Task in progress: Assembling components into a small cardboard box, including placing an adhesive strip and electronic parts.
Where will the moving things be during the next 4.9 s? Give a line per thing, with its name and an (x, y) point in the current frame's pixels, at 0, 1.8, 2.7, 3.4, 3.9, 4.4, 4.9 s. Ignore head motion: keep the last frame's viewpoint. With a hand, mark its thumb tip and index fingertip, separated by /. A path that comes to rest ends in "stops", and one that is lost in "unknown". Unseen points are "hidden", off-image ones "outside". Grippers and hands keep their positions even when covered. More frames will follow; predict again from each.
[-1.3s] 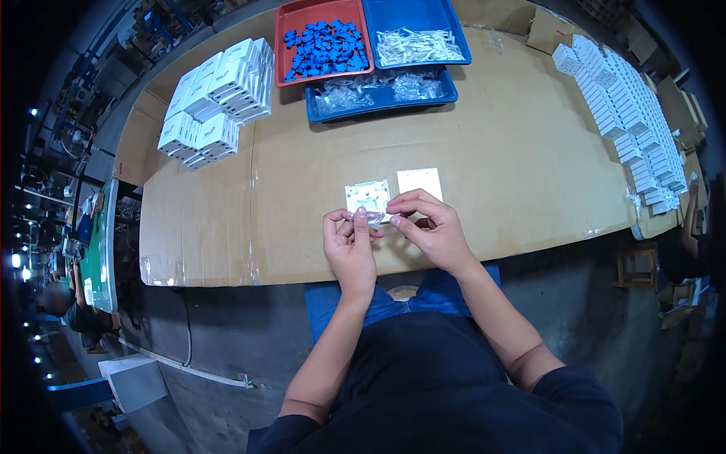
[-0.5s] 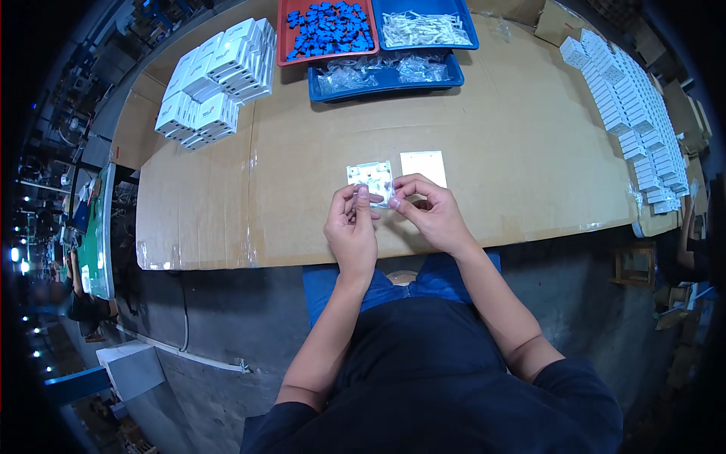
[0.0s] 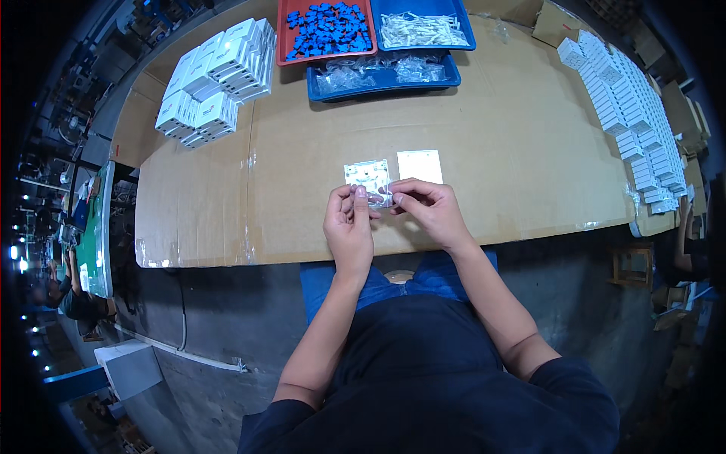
small clear zip bag: (378, 197) (396, 237) (395, 223) (382, 218) (383, 216) (388, 212) (390, 205)
small metal screw: hidden hidden hidden hidden (422, 11) (433, 92) (393, 192)
left hand: (362, 190)/(362, 190) (402, 215)/(412, 223) (388, 204)/(413, 209) (371, 197)/(402, 202) stops
right hand: (396, 198)/(388, 190) (407, 201)/(385, 210) (422, 145)/(416, 148) (426, 37)/(430, 37) (429, 13)/(427, 15) (434, 100)/(432, 92) (398, 196)/(395, 189)

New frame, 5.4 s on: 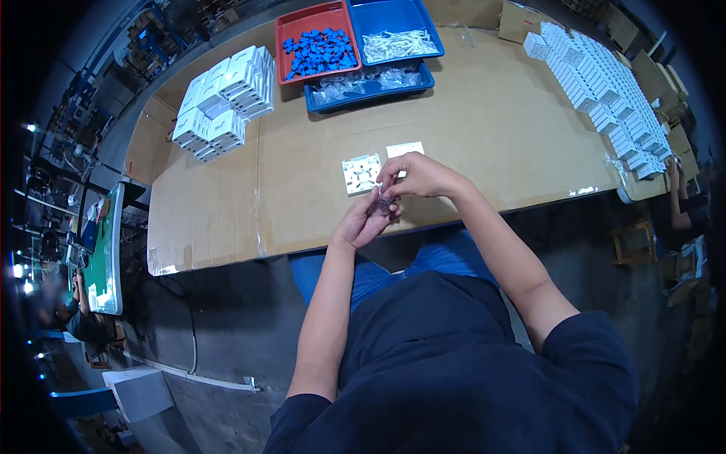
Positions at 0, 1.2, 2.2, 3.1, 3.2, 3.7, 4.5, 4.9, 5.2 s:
small clear zip bag: (381, 204) (384, 208) (390, 206) (400, 196) (402, 197) (401, 197) (403, 193) (401, 202) (402, 196)
white plastic wall plug: hidden hidden (389, 19) (417, 168) (415, 173) (400, 186) (399, 201) stops
left hand: (371, 186)/(392, 187) (373, 195)/(400, 203) (379, 194)/(406, 198) (389, 181)/(416, 187) (390, 181)/(416, 187) (391, 180)/(411, 185) (392, 178)/(413, 180) (394, 188)/(413, 187) (388, 181)/(417, 186)
right hand: (387, 195)/(387, 192) (402, 156)/(400, 162) (391, 20)/(393, 21) (423, 163)/(421, 158) (420, 171)/(419, 167) (406, 182)/(405, 181) (399, 175)/(400, 187) (396, 187)/(394, 192) (397, 151)/(396, 157)

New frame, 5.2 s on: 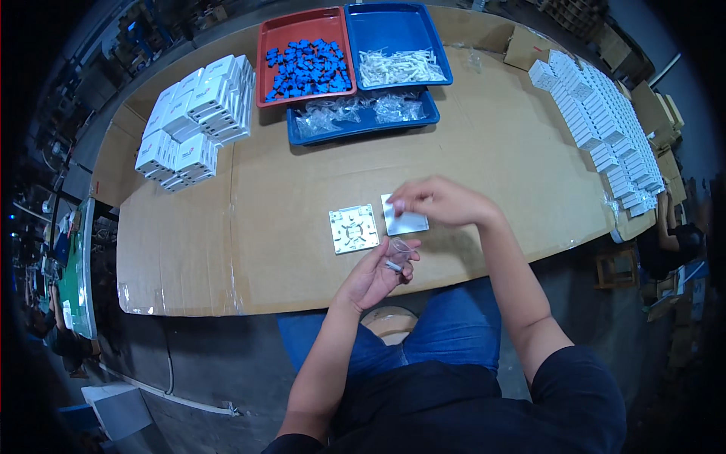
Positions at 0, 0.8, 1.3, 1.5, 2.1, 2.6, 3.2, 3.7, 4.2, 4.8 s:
small metal screw: hidden hidden (399, 57) (399, 53) (418, 227) (399, 242) (393, 234) hidden hidden hidden
left hand: (383, 238)/(414, 243) (388, 238)/(419, 242) (389, 238)/(419, 242) (384, 239)/(415, 243) (375, 231)/(408, 228) (381, 237)/(407, 237) (378, 237)/(404, 234) (381, 237)/(408, 236) (382, 238)/(408, 237) (377, 237)/(401, 234)
right hand: (397, 208)/(393, 212) (378, 73)/(369, 70) (386, 61)/(385, 56) (395, 55)/(394, 52) (426, 223)/(425, 215) (408, 241)/(404, 237) (404, 234)/(397, 230) (402, 249)/(401, 241) (402, 242)/(400, 239) (390, 230)/(386, 228)

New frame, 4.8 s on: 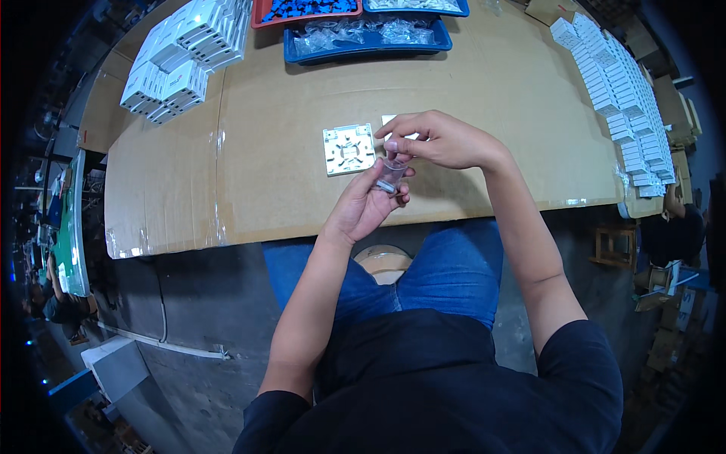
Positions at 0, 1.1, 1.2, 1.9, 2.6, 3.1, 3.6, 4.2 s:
white plastic wall plug: hidden hidden hidden hidden outside (420, 145) hidden hidden
left hand: (374, 158)/(402, 158) (375, 163)/(404, 164) (374, 160)/(406, 160) (379, 163)/(409, 162) (375, 164)/(407, 163) (375, 159)/(407, 158) (388, 166)/(408, 170) (380, 161)/(404, 162)
right hand: (390, 149)/(386, 148) (397, 138)/(391, 144) (408, 106)/(399, 111) outside outside (428, 141)/(423, 132) (408, 174)/(398, 170) (394, 170)/(394, 176)

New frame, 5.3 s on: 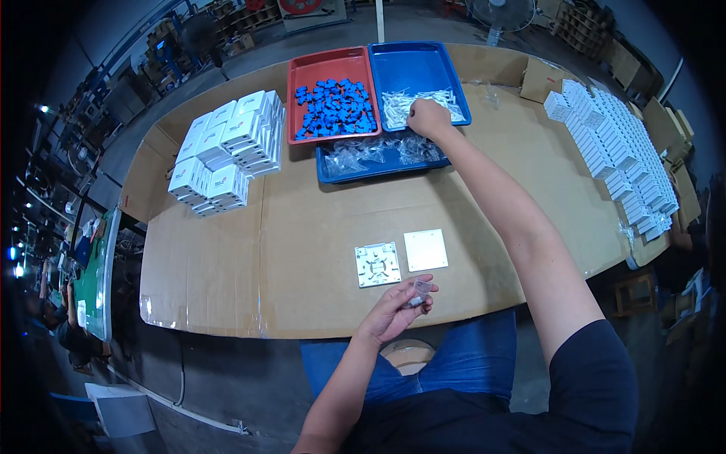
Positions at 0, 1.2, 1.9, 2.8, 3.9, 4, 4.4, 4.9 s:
small clear zip bag: (417, 295) (413, 258) (422, 283) (413, 281) (393, 272) stops
white plastic wall plug: (415, 302) (412, 273) (418, 294) (412, 291) hidden hidden hidden hidden
white plastic wall plug: hidden (412, 269) (419, 291) (413, 289) hidden hidden hidden hidden
short white cable tie: hidden (436, 217) (430, 277) hidden hidden (392, 278) stops
left hand: (412, 288)/(429, 278) (385, 244)/(422, 232) (406, 268)/(430, 264) (403, 266)/(422, 265) (372, 270)/(371, 258) (374, 268)/(372, 257) (372, 269)/(371, 261) (377, 270)/(377, 261)
right hand: (413, 120)/(413, 117) (460, 214)/(459, 203) (446, 268)/(441, 262) (424, 280)/(418, 273) (403, 264)/(400, 255) (405, 261)/(403, 252) stops

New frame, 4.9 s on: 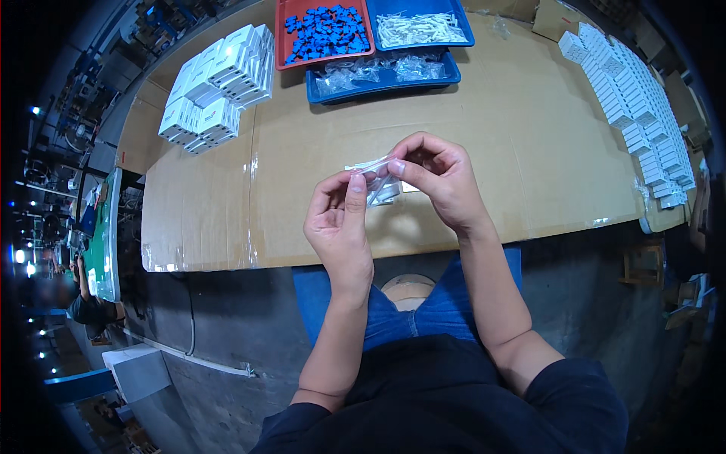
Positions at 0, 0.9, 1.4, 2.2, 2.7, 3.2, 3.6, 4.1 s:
left hand: (355, 179)/(356, 172) (351, 182)/(353, 174) (354, 182)/(358, 175) (376, 186)/(372, 177) (363, 183)/(365, 174) (350, 182)/(359, 171) (369, 184)/(367, 176) (361, 185)/(368, 180)
right hand: (391, 167)/(389, 158) (380, 174)/(379, 165) (382, 176)/(381, 168) (386, 182)/(382, 171) (383, 178)/(383, 169) (389, 178)/(388, 173) (383, 180)/(380, 172) (391, 183)/(386, 175)

